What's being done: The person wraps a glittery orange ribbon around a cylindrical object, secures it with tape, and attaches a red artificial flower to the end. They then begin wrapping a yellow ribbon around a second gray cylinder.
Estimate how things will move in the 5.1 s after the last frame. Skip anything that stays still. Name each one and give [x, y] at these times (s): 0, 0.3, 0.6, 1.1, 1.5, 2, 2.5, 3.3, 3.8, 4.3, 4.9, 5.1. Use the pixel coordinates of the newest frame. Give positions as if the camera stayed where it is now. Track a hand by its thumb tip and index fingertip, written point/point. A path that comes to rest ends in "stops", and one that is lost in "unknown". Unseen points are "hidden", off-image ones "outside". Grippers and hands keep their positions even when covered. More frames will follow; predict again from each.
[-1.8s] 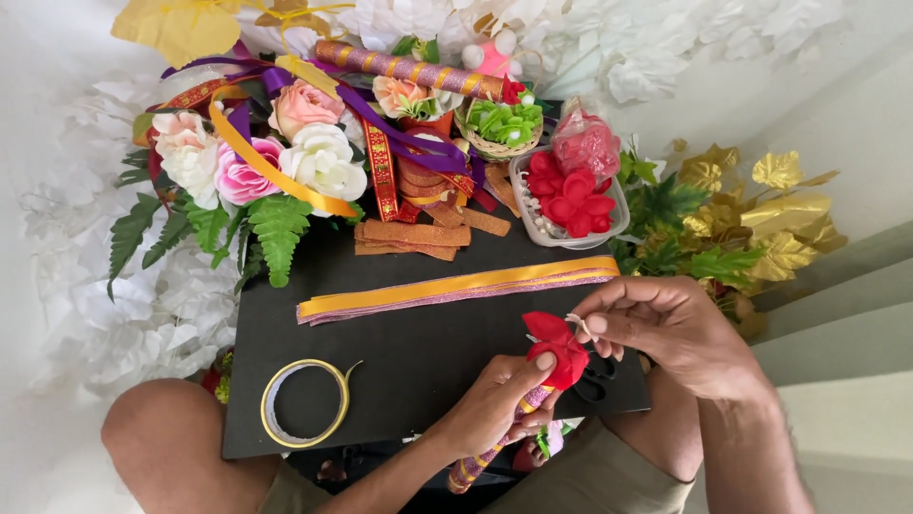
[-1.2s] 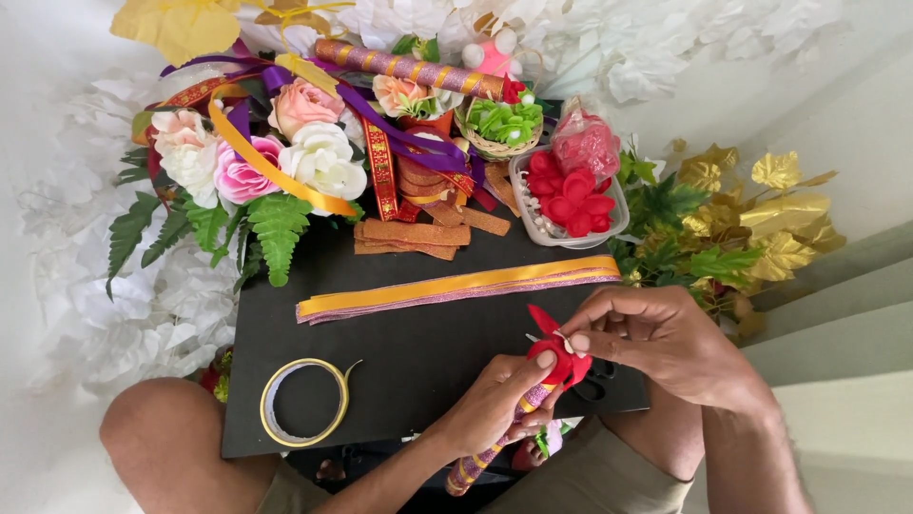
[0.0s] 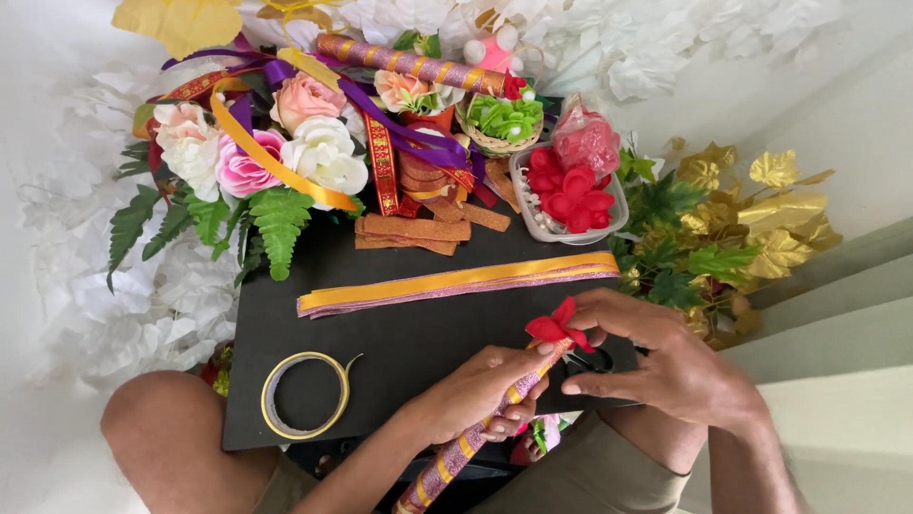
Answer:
ribbon-wrapped stick with red flower: [482, 428] [482, 430] [479, 431] [411, 420] [410, 105] [395, 40] [390, 44] [391, 82] stops
left hand: [555, 344]/[525, 397] [555, 344]/[529, 401] [556, 360]/[533, 392] [524, 349]/[552, 331] [497, 285]/[543, 321] [517, 301]/[552, 335] [528, 304]/[559, 342] [547, 355]/[568, 366] [304, 346]/[306, 333] outside [239, 495]/outside [243, 485]/outside
right hand: [571, 391]/[559, 333] [571, 362]/[555, 342] [578, 362]/[573, 294] [552, 376]/[534, 353] [543, 144]/[549, 125] [487, 66]/[505, 55] [476, 69]/[483, 52] [500, 165]/[507, 159] [608, 352]/[615, 343] [464, 479]/[473, 462] [434, 449]/[440, 438] [429, 433]/[435, 426]

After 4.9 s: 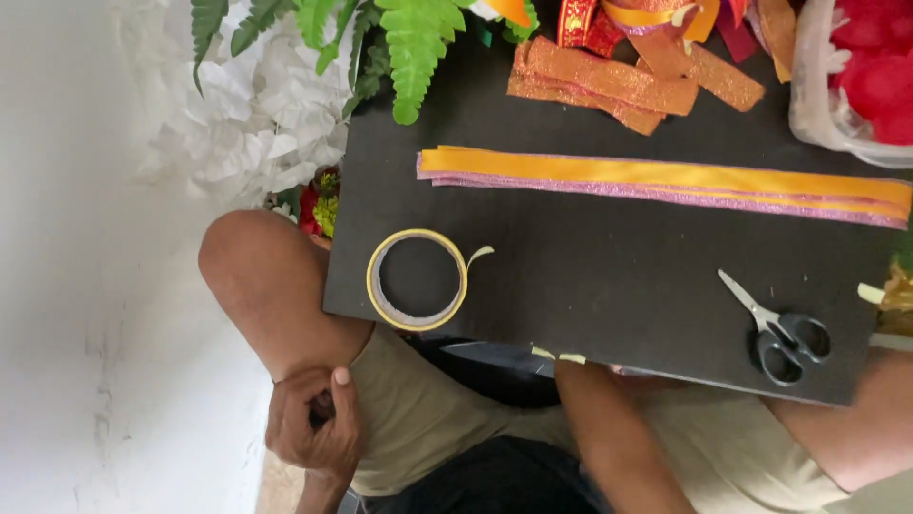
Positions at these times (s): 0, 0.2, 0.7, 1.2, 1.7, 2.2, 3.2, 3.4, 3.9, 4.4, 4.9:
gray tube: hidden hidden hidden hidden [550, 358] [479, 440] [474, 427] [476, 429] [512, 431] [606, 440] [487, 400]
yellow satin ribbon strip: [662, 174] [662, 174] [662, 174] [662, 174] [662, 174] [662, 174] [669, 179] [668, 177] [633, 177] [871, 274] [830, 415]
left hand: [333, 369]/[335, 391] [337, 358]/[340, 385] [343, 346]/[344, 370] [353, 364]/[359, 390] [507, 379]/[480, 343] [451, 383]/[494, 411] [460, 355]/[501, 404] [463, 359]/[504, 405] [524, 333]/[556, 378] [679, 308]/[655, 384] [593, 200]/[581, 304]
right hand: [518, 342]/[525, 331] [514, 323]/[520, 315] [522, 286]/[526, 285] [523, 314]/[529, 317] [555, 409]/[551, 377] [592, 466]/[581, 421] [487, 176]/[500, 168] [487, 164]/[504, 163] [646, 213]/[660, 204] [751, 331]/[787, 323] outside

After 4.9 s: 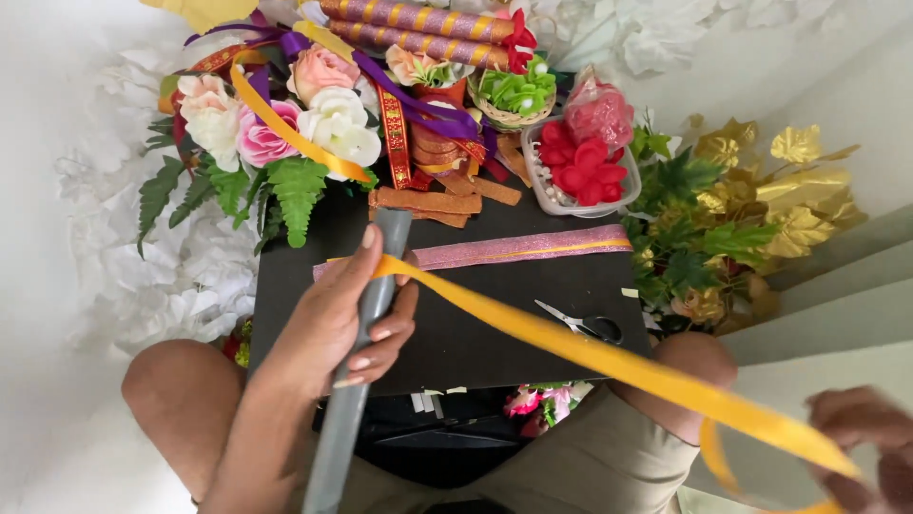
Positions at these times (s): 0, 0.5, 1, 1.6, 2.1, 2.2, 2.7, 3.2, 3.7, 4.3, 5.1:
gray tube: [357, 364] [455, 410] [460, 380] [436, 353] [450, 339] [451, 338] [452, 335] [456, 332] [452, 333] stops
yellow satin ribbon strip: [628, 367] [526, 370] [537, 366] [521, 345] [526, 334] [526, 334] [529, 339] [535, 343] [528, 343] stops
left hand: [380, 232]/[404, 298] [561, 337]/[531, 371] [558, 318]/[529, 349] [501, 269]/[504, 294] [477, 254]/[503, 272] [486, 260]/[512, 269] [489, 266]/[497, 306] [506, 279]/[511, 291] [499, 271]/[502, 303] [500, 273]/[512, 283] [497, 269]/[518, 275]
right hand: [804, 460]/[804, 434] [571, 399]/[567, 335] [544, 338]/[558, 326] [511, 295]/[508, 292] [520, 276]/[526, 274] [520, 275]/[525, 276] [523, 268]/[525, 283] [521, 267]/[523, 282] [518, 271]/[520, 286] [516, 270]/[516, 287] [513, 269]/[512, 287]

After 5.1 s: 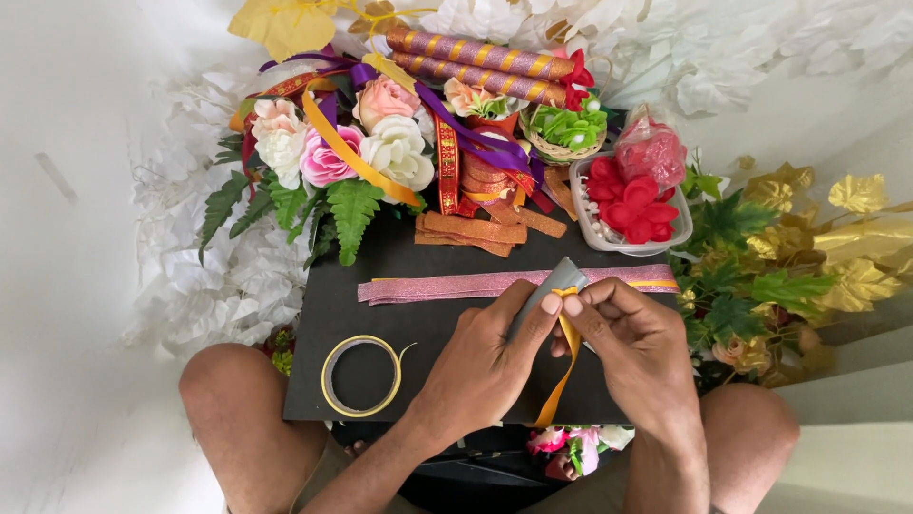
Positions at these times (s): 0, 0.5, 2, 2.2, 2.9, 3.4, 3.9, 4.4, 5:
small piece of tape: hidden hidden [522, 427] [489, 455] [581, 313] [581, 305] [580, 303] [578, 302] [574, 297]
left hand: [556, 303]/[571, 309] [557, 300]/[568, 312] [573, 328]/[572, 336] [568, 328]/[569, 328] [568, 321]/[550, 351] [569, 315]/[547, 351] [571, 315]/[547, 352] [570, 314]/[550, 347] [563, 316]/[555, 327]
right hand: [567, 303]/[563, 321] [564, 300]/[563, 324] [502, 429]/[495, 443] [500, 462]/[500, 462] [584, 306]/[585, 313] [579, 310]/[578, 313] [579, 315]/[584, 313] [578, 313]/[584, 313] [574, 308]/[582, 305]

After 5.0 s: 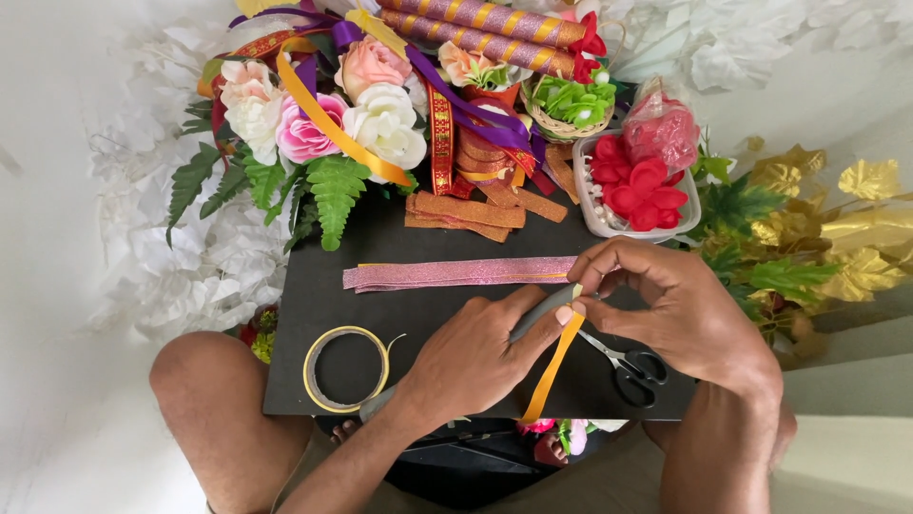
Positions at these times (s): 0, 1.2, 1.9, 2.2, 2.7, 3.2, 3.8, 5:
left hand: [564, 314]/[554, 322] [564, 322]/[531, 311] [559, 315]/[534, 302] [560, 319]/[533, 300] [565, 322]/[535, 280] [559, 312]/[535, 316] [516, 253]/[533, 317] [521, 246]/[531, 324]
right hand: [575, 303]/[584, 301] [573, 293]/[549, 281] [568, 300]/[549, 279] [574, 298]/[545, 273] [568, 276]/[548, 271] [570, 297]/[548, 268] [545, 288]/[543, 299] [546, 290]/[551, 314]

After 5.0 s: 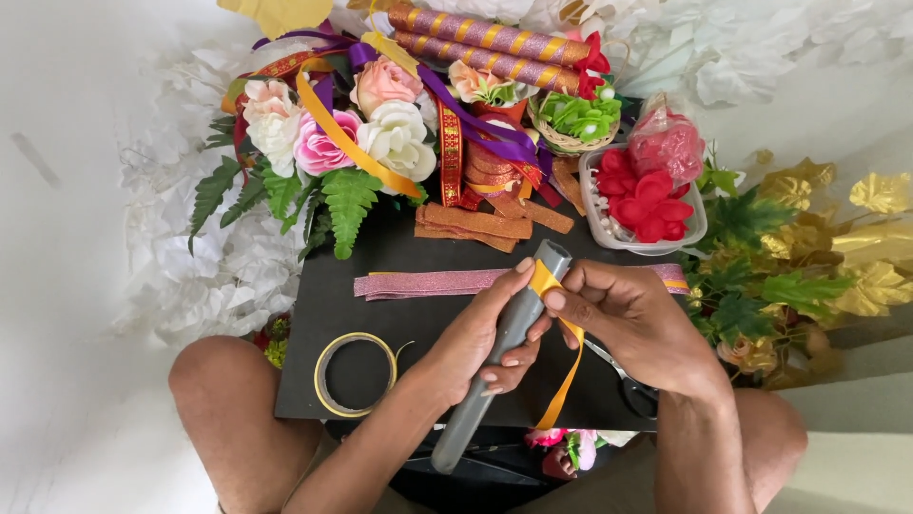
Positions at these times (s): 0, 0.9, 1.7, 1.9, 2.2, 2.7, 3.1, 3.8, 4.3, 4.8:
yellow satin ribbon strip: [569, 376] [567, 375] [576, 376] [570, 374] [575, 372] [579, 372] [579, 373] [589, 374] [583, 369] [581, 374]
left hand: [528, 256]/[537, 332] [520, 259]/[532, 338] [529, 262]/[548, 343] [532, 265]/[542, 341] [525, 257]/[532, 333] [514, 247]/[526, 328] [513, 252]/[524, 333] [525, 257]/[550, 340] [529, 260]/[537, 337] [512, 245]/[525, 328]
right hand: [552, 298]/[557, 322] [545, 299]/[553, 323] [552, 294]/[535, 303] [555, 289]/[539, 299] [554, 296]/[541, 304] [552, 292]/[547, 315] [551, 294]/[546, 314] [552, 295]/[534, 292] [554, 291]/[538, 285] [553, 292]/[541, 300]

